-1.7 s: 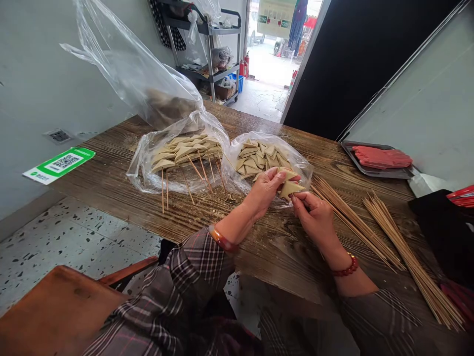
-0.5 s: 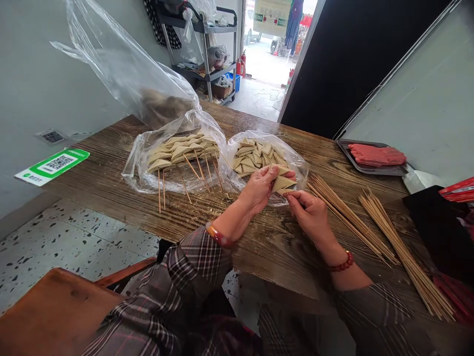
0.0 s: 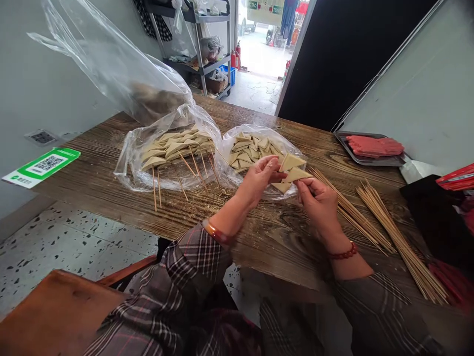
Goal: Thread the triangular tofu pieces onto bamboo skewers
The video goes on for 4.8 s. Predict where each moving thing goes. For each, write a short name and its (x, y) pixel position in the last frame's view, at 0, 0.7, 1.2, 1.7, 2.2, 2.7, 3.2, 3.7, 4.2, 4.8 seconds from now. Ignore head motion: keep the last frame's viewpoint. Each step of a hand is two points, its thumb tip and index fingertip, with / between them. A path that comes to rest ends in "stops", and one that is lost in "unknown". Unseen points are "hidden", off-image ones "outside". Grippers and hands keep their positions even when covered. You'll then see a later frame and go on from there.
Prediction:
bamboo skewer with tofu triangles: (295, 174) (298, 172) (297, 172) (294, 174) (283, 183) stops
triangular tofu piece: (291, 162) (295, 159) (294, 159) (288, 163) (276, 174) stops
triangular tofu piece: hidden hidden (272, 166) (260, 158) (261, 155) (262, 155) (263, 155) (266, 154) (266, 156) (268, 158)
left hand: (281, 160)/(283, 161) (287, 193)/(282, 188) (282, 173)/(274, 177) (270, 158)/(266, 157) (258, 155)/(260, 156) (255, 155)/(263, 155) (256, 156)/(262, 156) (262, 155)/(263, 155) (260, 153)/(266, 156) (265, 153)/(270, 154)
right hand: (298, 183)/(294, 190) (301, 181)/(296, 186) (301, 180)/(296, 186) (295, 184)/(291, 188) (288, 193)/(285, 199) stops

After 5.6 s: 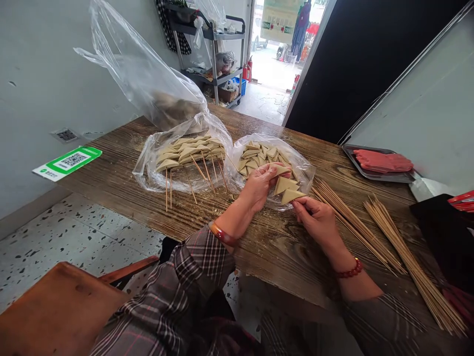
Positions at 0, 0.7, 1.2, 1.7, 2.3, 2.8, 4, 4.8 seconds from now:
bamboo skewer with tofu triangles: (290, 194) (290, 193) (295, 188) (294, 188) (284, 189) (284, 189) (280, 188) (227, 169)
triangular tofu piece: (284, 185) (286, 184) (291, 177) (289, 179) (279, 181) (279, 181) (276, 183) hidden
triangular tofu piece: (280, 170) (283, 171) (284, 167) (284, 169) (275, 170) (275, 170) (270, 172) hidden
left hand: (280, 165)/(285, 167) (284, 167)/(289, 169) (262, 157)/(273, 162) (261, 158)/(274, 162) (275, 166)/(282, 168) (278, 165)/(284, 171) (276, 166)/(279, 171) unknown
right hand: (294, 203)/(291, 209) (294, 202)/(292, 210) (299, 200)/(297, 202) (298, 200)/(294, 203) (290, 204)/(286, 205) (291, 204)/(286, 205) (289, 208)/(287, 205) (220, 158)/(222, 164)

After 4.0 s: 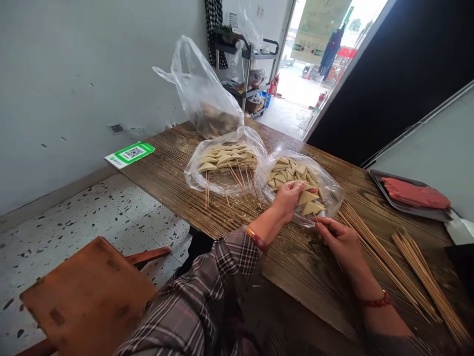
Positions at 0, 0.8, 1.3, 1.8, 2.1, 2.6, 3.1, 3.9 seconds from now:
bamboo skewer with tofu triangles: (310, 203) (266, 178) (237, 154) (240, 150) stops
right hand: (317, 223)/(313, 220) (262, 168)/(261, 172) (246, 156)/(248, 160) (291, 153)/(292, 157) (373, 191)/(364, 193) (344, 218)/(343, 218) (349, 218)/(346, 219) (362, 212)/(357, 211)

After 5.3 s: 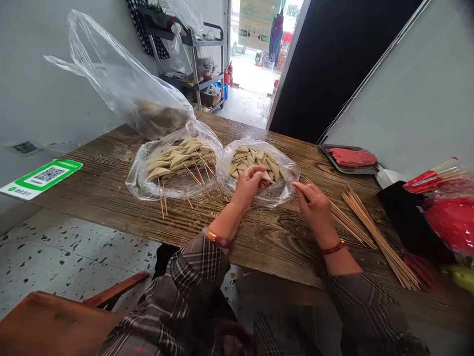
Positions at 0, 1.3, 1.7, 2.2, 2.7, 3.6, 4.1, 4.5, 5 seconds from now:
bamboo skewer: (298, 187) (297, 183) (298, 186) (297, 186) (276, 194) (279, 192) (282, 193) stops
triangular tofu piece: hidden hidden (267, 171) (265, 172) (265, 175) (268, 176) (271, 177) (275, 179) (277, 180)
left hand: (263, 176)/(266, 171) (278, 172)/(274, 165) (274, 175)/(271, 171) (265, 170)/(265, 170) (265, 174)/(267, 170) (267, 174)/(269, 172) (273, 176)/(273, 171) (276, 179)/(277, 174) (277, 176)/(277, 171)
right hand: (297, 191)/(291, 184) (296, 185)/(289, 180) (297, 187)/(289, 183) (295, 189)/(289, 183) (274, 197)/(267, 190) (278, 194)/(269, 187) (278, 194)/(271, 187) (279, 192)/(272, 190) (280, 192)/(273, 191)

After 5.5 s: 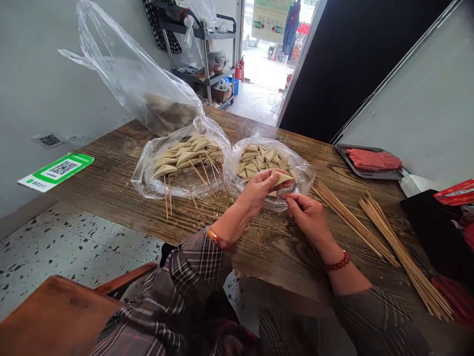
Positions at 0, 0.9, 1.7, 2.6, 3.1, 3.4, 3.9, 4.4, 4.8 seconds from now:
bamboo skewer: (288, 197) (291, 196) (299, 191) (291, 200) stops
triangular tofu piece: (281, 178) (282, 179) (291, 178) (283, 190) stops
left hand: (285, 174)/(288, 176) (286, 175)/(288, 177) (276, 194)/(273, 190) (263, 166)/(263, 167) (264, 169)/(265, 168) (264, 169)/(265, 169) (264, 169)/(265, 169) (268, 169)/(268, 167) (272, 170)/(271, 168)
right hand: (287, 199)/(280, 199) (287, 198)/(280, 194) (297, 192)/(289, 188) (291, 204)/(283, 199) stops

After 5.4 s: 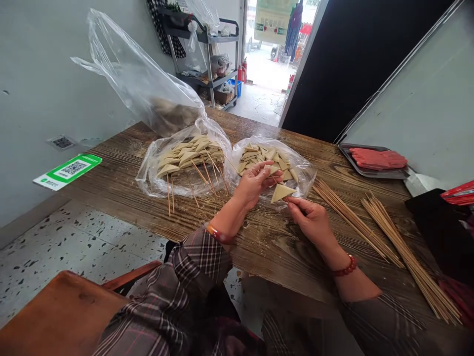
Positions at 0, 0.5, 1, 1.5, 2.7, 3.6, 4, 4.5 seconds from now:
bamboo skewer: (287, 201) (288, 201) (289, 201) (289, 200) (289, 199) (297, 201) (293, 202) (291, 202)
triangular tofu piece: (281, 192) (282, 193) (282, 192) (283, 191) (284, 191) (291, 184) (287, 187) (284, 188)
triangular tofu piece: (272, 168) (274, 171) (277, 173) (278, 173) (282, 177) stops
left hand: (274, 168)/(274, 165) (278, 170)/(278, 170) (281, 171)/(279, 171) (280, 171)/(280, 171) (286, 173)/(289, 179) (273, 165)/(279, 170) (282, 172)/(284, 175) (286, 173)/(289, 176)
right hand: (290, 205)/(283, 201) (290, 205)/(283, 201) (290, 205)/(284, 201) (290, 204)/(284, 201) (291, 202)/(284, 201) (296, 198)/(287, 201) (291, 198)/(284, 201) (288, 200)/(280, 202)

